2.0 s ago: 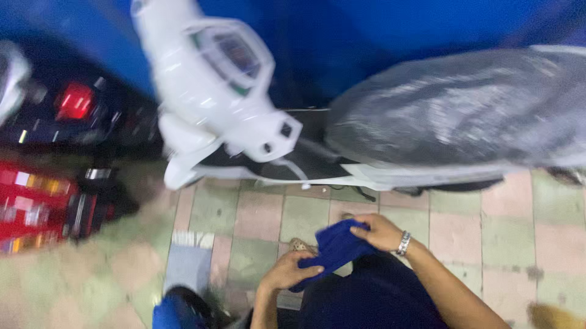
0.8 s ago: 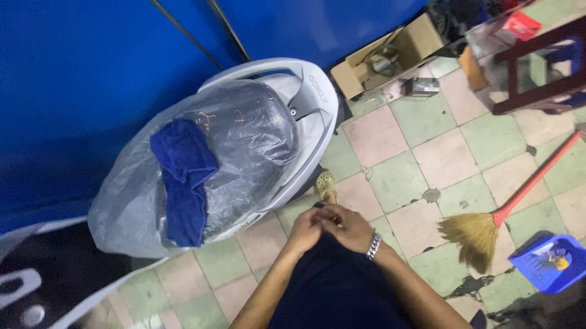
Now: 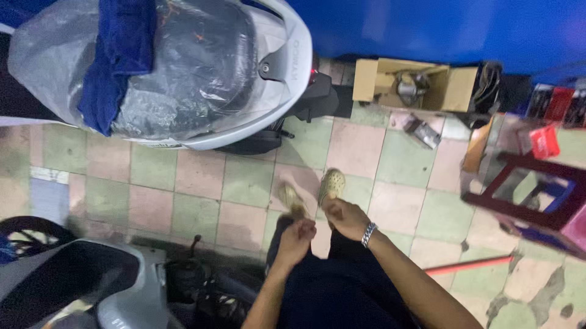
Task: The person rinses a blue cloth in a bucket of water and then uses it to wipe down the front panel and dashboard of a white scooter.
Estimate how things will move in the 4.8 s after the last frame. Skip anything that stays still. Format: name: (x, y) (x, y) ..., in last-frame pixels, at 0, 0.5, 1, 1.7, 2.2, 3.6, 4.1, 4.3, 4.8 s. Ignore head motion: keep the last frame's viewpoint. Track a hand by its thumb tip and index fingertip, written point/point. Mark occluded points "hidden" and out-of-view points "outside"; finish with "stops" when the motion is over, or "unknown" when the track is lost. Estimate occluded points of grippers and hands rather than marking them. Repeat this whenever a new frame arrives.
stacked metal trays: hidden hidden (257, 131) (257, 126) (281, 134) (289, 150) stops
black rectangular sheet: (337, 99) (337, 99) (327, 99) (335, 132) (345, 144) (297, 161) (293, 167) stops
black cross-shaped metal bracket: (286, 134) (286, 134) (286, 134) (286, 134) (286, 134) (286, 134) (286, 134) (326, 177) (336, 177)
left hand: (312, 233)/(312, 227) (313, 187)/(314, 183) (288, 146)/(284, 144) (269, 129)/(267, 133) (290, 155)/(289, 156) (285, 180)/(271, 186) (279, 183)/(278, 184) (276, 184)/(277, 185) (276, 182)/(272, 180)
right hand: (329, 215)/(329, 206) (334, 174)/(334, 168) (341, 115)/(340, 110) (346, 151)/(346, 141) (359, 150)/(360, 146) (325, 143)/(323, 130) (333, 170)/(334, 161) (332, 178)/(331, 172) (348, 175)/(349, 172)

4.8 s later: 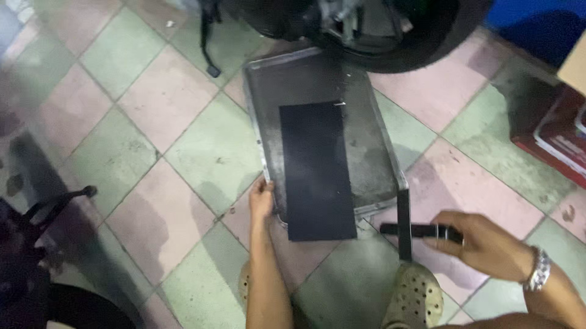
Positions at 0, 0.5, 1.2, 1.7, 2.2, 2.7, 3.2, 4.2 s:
stacked metal trays: (322, 135) (320, 138) (340, 159) (470, 304) outside stops
black rectangular sheet: (318, 171) (318, 175) (341, 190) outside outside stops
black cross-shaped metal bracket: (407, 229) (324, 159) (356, 169) (488, 322) outside stops
left hand: (270, 182)/(266, 176) (261, 151)/(260, 150) (291, 185)/(287, 181) (386, 306)/(377, 291) (336, 257)/(331, 252) (269, 178)/(265, 173) (216, 62)/(217, 67) (119, 122)/(98, 118)
right hand: (429, 247)/(433, 243) (350, 177)/(356, 163) (387, 237)/(395, 234) outside (556, 325)/(579, 313) (334, 183)/(329, 164) (235, 118)/(238, 107) (191, 87)/(216, 86)

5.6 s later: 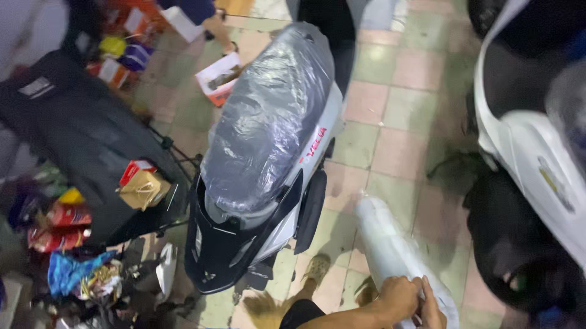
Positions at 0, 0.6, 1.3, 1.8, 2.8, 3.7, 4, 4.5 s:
white plastic-wrapped package: (401, 256) outside outside outside hidden hidden hidden hidden
left hand: (415, 302)/(415, 290) outside/(359, 327) outside outside (192, 164)/(147, 149) (548, 301)/(536, 283) (534, 228)/(527, 217) (513, 97)/(504, 94)
right hand: (419, 290)/(419, 280) outside outside outside (397, 297)/(394, 285) outside outside unknown

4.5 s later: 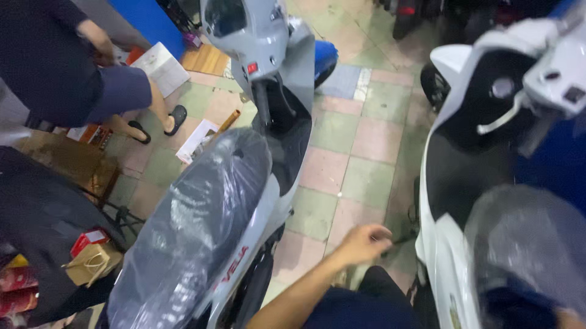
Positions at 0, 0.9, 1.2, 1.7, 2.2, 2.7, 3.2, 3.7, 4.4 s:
blue cloth: (519, 200) outside outside outside outside outside outside outside outside
left hand: (392, 245)/(391, 233) (373, 8)/(372, 8) outside outside outside outside outside outside outside

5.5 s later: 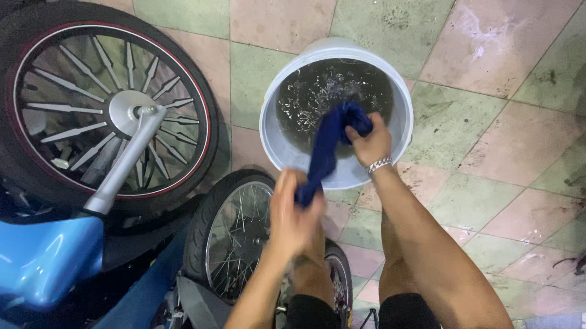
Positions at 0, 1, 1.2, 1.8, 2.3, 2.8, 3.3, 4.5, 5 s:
blue cloth: (330, 142) (339, 160) (328, 133) (339, 125) (332, 128) (346, 115) (344, 127) (322, 145) (331, 173)
left hand: (315, 194)/(306, 185) (303, 197)/(307, 197) (298, 156)/(297, 145) (329, 138)/(318, 112) (346, 123)/(333, 125) (330, 105)/(300, 99) (344, 131)/(339, 127) (302, 174)/(292, 158) (261, 219)/(249, 219)
right hand: (350, 129)/(361, 120) (349, 126)/(345, 125) (351, 125)/(346, 128) (362, 124)/(365, 110) (353, 122)/(343, 122) (365, 117)/(371, 116) (357, 97)/(338, 99) (348, 173)/(368, 124) (399, 203)/(401, 191)

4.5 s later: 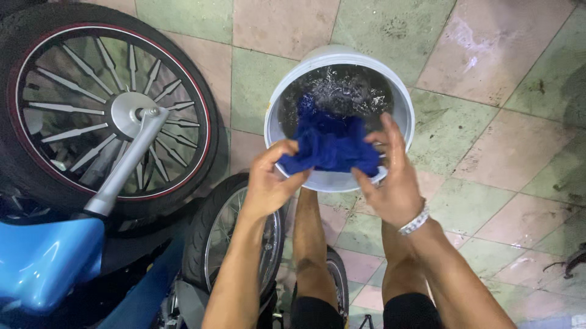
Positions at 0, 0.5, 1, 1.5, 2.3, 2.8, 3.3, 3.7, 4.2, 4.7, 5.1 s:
blue cloth: (330, 144) (340, 171) (330, 141) (330, 131) (345, 268) (328, 159) (338, 175) (334, 173) (324, 171) (324, 194) (333, 159)
left hand: (310, 173)/(300, 157) (271, 216)/(260, 215) (305, 176)/(313, 157) (323, 140)/(316, 133) outside (331, 202)/(336, 178) (307, 134)/(334, 150) (335, 169)/(330, 147) (295, 174)/(303, 168) (312, 183)/(345, 189) (345, 182)/(333, 162)
right hand: (355, 172)/(375, 124) (405, 200)/(408, 189) (367, 178)/(355, 158) (345, 137)/(343, 131) (323, 177)/(327, 166) (344, 148)/(321, 156) (331, 212)/(335, 218) (366, 153)/(324, 179) (321, 200)/(319, 194) (335, 172)/(317, 159) (350, 166)/(340, 148)

